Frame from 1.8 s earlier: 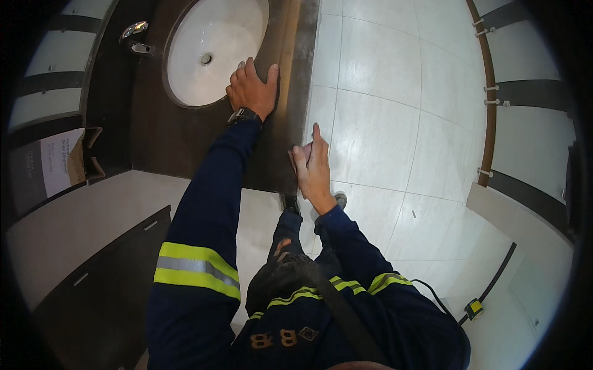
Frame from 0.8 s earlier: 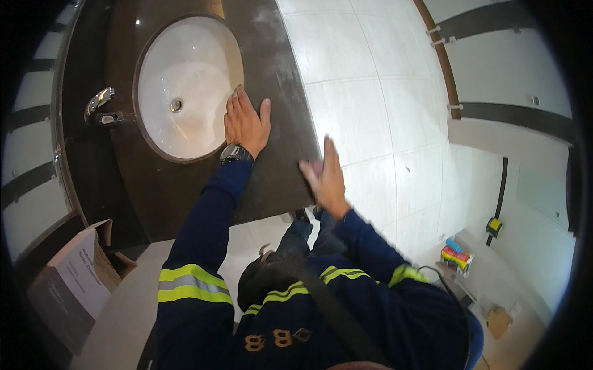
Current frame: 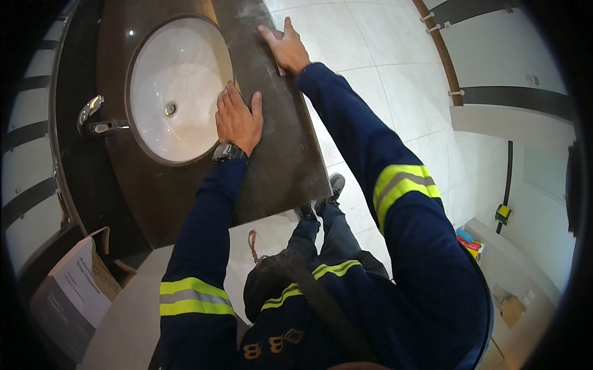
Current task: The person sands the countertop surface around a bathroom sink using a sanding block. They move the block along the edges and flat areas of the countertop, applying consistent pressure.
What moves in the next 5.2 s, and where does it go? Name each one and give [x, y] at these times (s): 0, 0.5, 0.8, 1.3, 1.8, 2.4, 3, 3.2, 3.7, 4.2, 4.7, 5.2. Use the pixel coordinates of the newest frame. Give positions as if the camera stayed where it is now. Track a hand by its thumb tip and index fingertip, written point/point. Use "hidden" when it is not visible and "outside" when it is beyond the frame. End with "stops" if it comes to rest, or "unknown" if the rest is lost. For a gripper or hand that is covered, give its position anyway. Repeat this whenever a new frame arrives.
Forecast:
folded maroon sandpaper: [277, 39] [268, 26] [293, 139] [286, 125] [277, 86] [276, 87] [273, 80] [306, 173] [307, 168] [283, 93] [270, 35] [273, 50]
right hand: [259, 37]/[290, 26] [253, 29]/[288, 10] [280, 128]/[299, 92] [272, 123]/[290, 85] [265, 90]/[289, 56] [262, 93]/[288, 56] [261, 84]/[283, 52] [290, 162]/[315, 124] [290, 159]/[317, 123] [267, 94]/[300, 65] [252, 42]/[293, 20] [254, 62]/[293, 32]

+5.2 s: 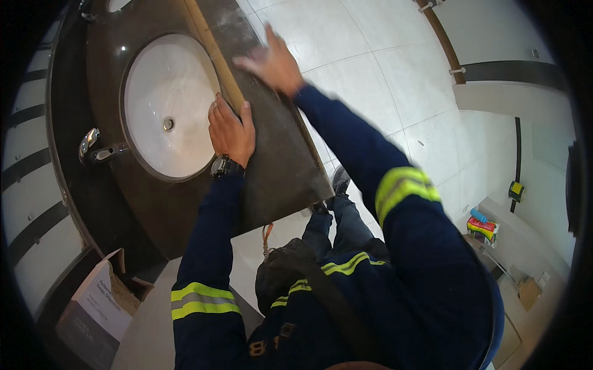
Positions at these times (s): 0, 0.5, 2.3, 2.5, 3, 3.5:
folded maroon sandpaper: [258, 56] [279, 120] [265, 108] [279, 121] [317, 180] [391, 207]
left hand: [244, 105]/[215, 95] [238, 107]/[209, 100] [240, 115]/[214, 105] [242, 109]/[215, 100] [236, 103]/[209, 92] [289, 177]/[307, 151]
right hand: [240, 72]/[275, 35] [261, 128]/[291, 80] [250, 102]/[268, 61] [263, 115]/[281, 76] [301, 180]/[323, 145] [392, 194]/[402, 184]

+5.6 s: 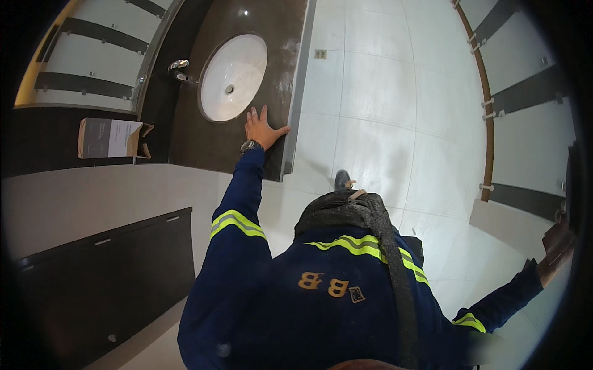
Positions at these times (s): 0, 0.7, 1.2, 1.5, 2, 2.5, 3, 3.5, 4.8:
folded maroon sandpaper: hidden [459, 78] [343, 130] [319, 113] [299, 128] [290, 123] [300, 121] [293, 138] [297, 108]
left hand: [289, 130]/[263, 105] [281, 156]/[249, 144] [316, 132]/[318, 135] [308, 101]/[308, 106] [286, 64]/[267, 56] stops

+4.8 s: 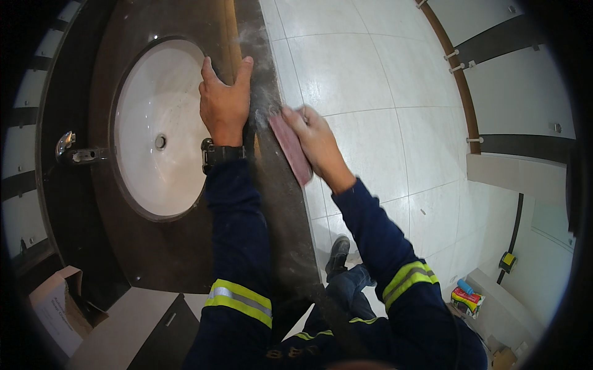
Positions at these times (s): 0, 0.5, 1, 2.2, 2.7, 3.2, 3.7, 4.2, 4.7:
folded maroon sandpaper: [291, 148] [299, 167] [291, 139] [301, 210] [296, 187] [297, 198] [302, 201] [293, 174] [302, 221]
right hand: [286, 111]/[288, 128] [288, 124]/[299, 138] [280, 112]/[294, 127] [294, 164]/[302, 179] [285, 154]/[300, 166] [286, 160]/[302, 171] [292, 164]/[304, 175] [282, 144]/[298, 156] [291, 176]/[301, 186]

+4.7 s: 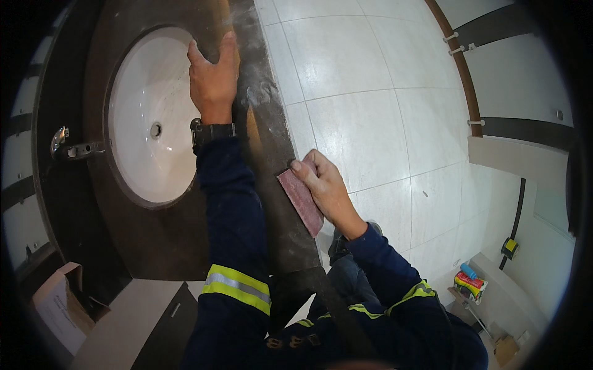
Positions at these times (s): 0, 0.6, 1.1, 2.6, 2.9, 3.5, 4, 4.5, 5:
folded maroon sandpaper: [301, 200] [366, 140] [378, 96] [196, 49] [200, 42] [185, 45] [189, 50] [248, 33] [302, 114]
left hand: [231, 34]/[188, 46] [228, 34]/[187, 45] [229, 34]/[189, 46] [182, 42]/[182, 39] [183, 38]/[185, 32] [171, 45]/[176, 35] [178, 45]/[179, 38] [283, 47]/[274, 22] [237, 45]/[202, 42]
right hand: [287, 153]/[299, 163] [378, 102]/[375, 110] [371, 98]/[361, 103] [293, 194]/[309, 160] [247, 34]/[272, 27] [280, 174]/[287, 129] [253, 37]/[272, 29] [232, 59]/[248, 17] [285, 80]/[293, 75]

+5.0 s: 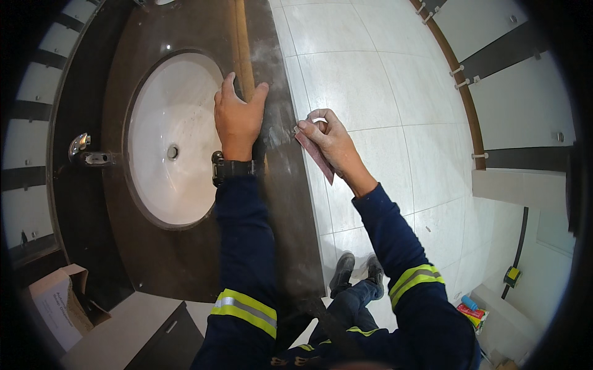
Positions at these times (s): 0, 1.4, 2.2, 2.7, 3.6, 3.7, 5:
folded maroon sandpaper: [315, 154] [300, 147] [297, 126] [296, 138] [288, 134] [291, 143] [307, 146]
right hand: [302, 122]/[309, 116] [288, 115]/[303, 112] [289, 99]/[299, 99] [289, 106]/[298, 106] [278, 87]/[285, 92] [279, 104]/[285, 107] [293, 125]/[306, 111]

